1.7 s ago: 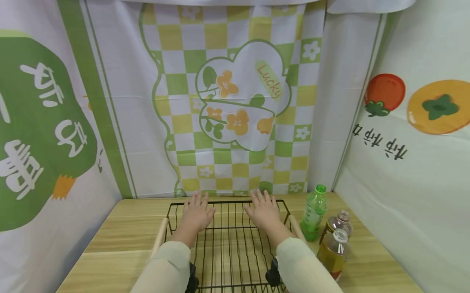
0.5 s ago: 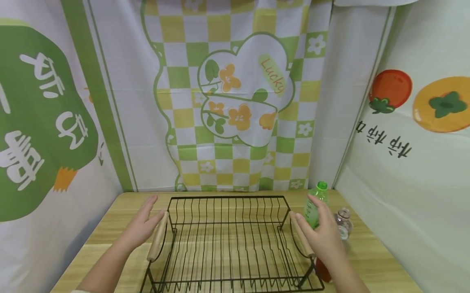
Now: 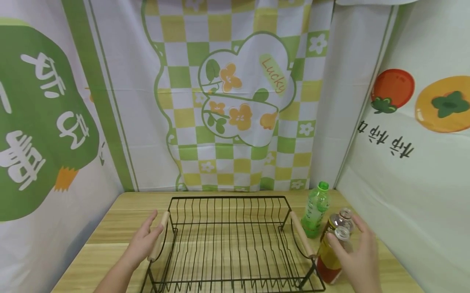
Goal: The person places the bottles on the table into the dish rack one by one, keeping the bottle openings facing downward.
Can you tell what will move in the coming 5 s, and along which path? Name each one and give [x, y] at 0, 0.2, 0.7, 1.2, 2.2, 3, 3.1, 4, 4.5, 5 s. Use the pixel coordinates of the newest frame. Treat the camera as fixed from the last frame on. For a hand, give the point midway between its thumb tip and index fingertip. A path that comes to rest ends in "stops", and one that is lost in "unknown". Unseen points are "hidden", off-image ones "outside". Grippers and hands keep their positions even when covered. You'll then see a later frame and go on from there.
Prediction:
bottle with red and gold label: [333, 255] [333, 255] [332, 255] [333, 255] [327, 221] [290, 206] [285, 206] [257, 214] [246, 218] [238, 225]
left hand: [164, 215] [164, 216] [166, 220] [167, 221] [166, 221] [167, 221] [167, 220] [198, 204] [217, 205] [225, 210]
right hand: [342, 222] [348, 231] [342, 243] [340, 244] [335, 207] [293, 192] [288, 193] [255, 201] [242, 211] [235, 221]

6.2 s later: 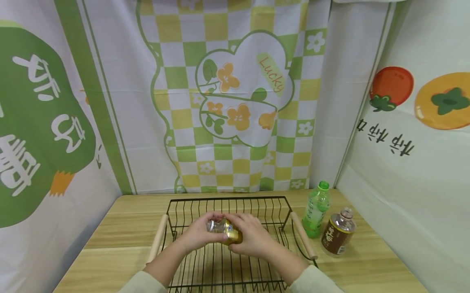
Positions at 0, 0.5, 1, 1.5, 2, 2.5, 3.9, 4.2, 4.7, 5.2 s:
bottle with red and gold label: [236, 232] [231, 225] [226, 212] [224, 201] [227, 200] [228, 200] [221, 205] [211, 209] [203, 216] [202, 218]
left hand: [230, 224] [225, 219] [218, 209] [212, 201] [220, 205] [223, 205] [174, 214] [169, 219] stops
right hand: [230, 229] [233, 218] [242, 210] [239, 215] [240, 208] [237, 202] [229, 205] [220, 207] [211, 212] [210, 215]

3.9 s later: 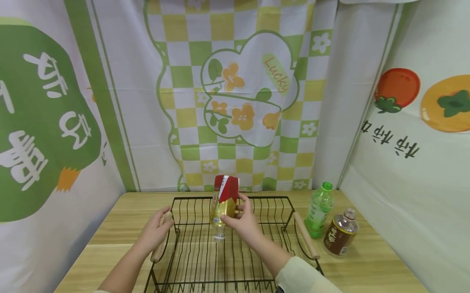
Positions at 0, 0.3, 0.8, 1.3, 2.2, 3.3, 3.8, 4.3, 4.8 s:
bottle with red and gold label: [225, 203] [215, 207] [206, 214] stops
right hand: [232, 203] [224, 206] [214, 210] [213, 213] [213, 213] [239, 204] [257, 205] [280, 202] [312, 202]

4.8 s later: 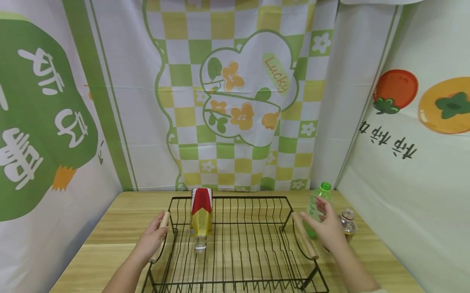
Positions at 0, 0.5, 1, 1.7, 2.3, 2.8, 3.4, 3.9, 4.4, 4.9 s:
bottle with brown label: [340, 233] [340, 233] [340, 233] [340, 234] [342, 234] [343, 231] [342, 225] [336, 220] [327, 215] [316, 209]
right hand: [311, 202] [334, 210] [349, 216] [348, 223] [348, 224] [351, 220] [348, 212] [340, 208] [329, 203] [316, 198]

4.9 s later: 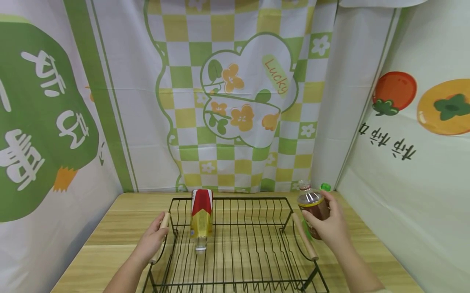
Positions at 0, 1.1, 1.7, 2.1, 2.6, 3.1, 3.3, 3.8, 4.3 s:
bottle with brown label: [315, 210] [280, 205] [258, 214] [252, 219] [246, 223] [243, 226] [241, 228] [238, 231] [237, 235]
right hand: [315, 199] [280, 197] [257, 207] [248, 214] [243, 217] [239, 222] [238, 224] [236, 229] [233, 231]

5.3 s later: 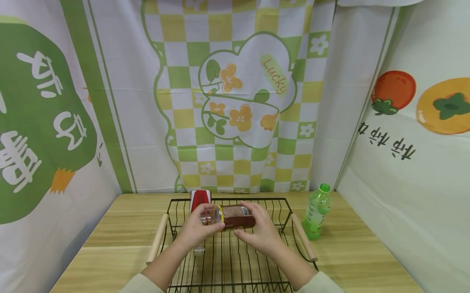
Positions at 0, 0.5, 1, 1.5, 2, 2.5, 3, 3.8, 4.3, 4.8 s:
bottle with brown label: [231, 216] [225, 203] [226, 201] [229, 203] [230, 205] [230, 207] [230, 210] [228, 216] stops
left hand: [224, 213] [218, 204] [217, 203] [225, 209] [228, 213] [229, 216] [220, 211] [171, 217] stops

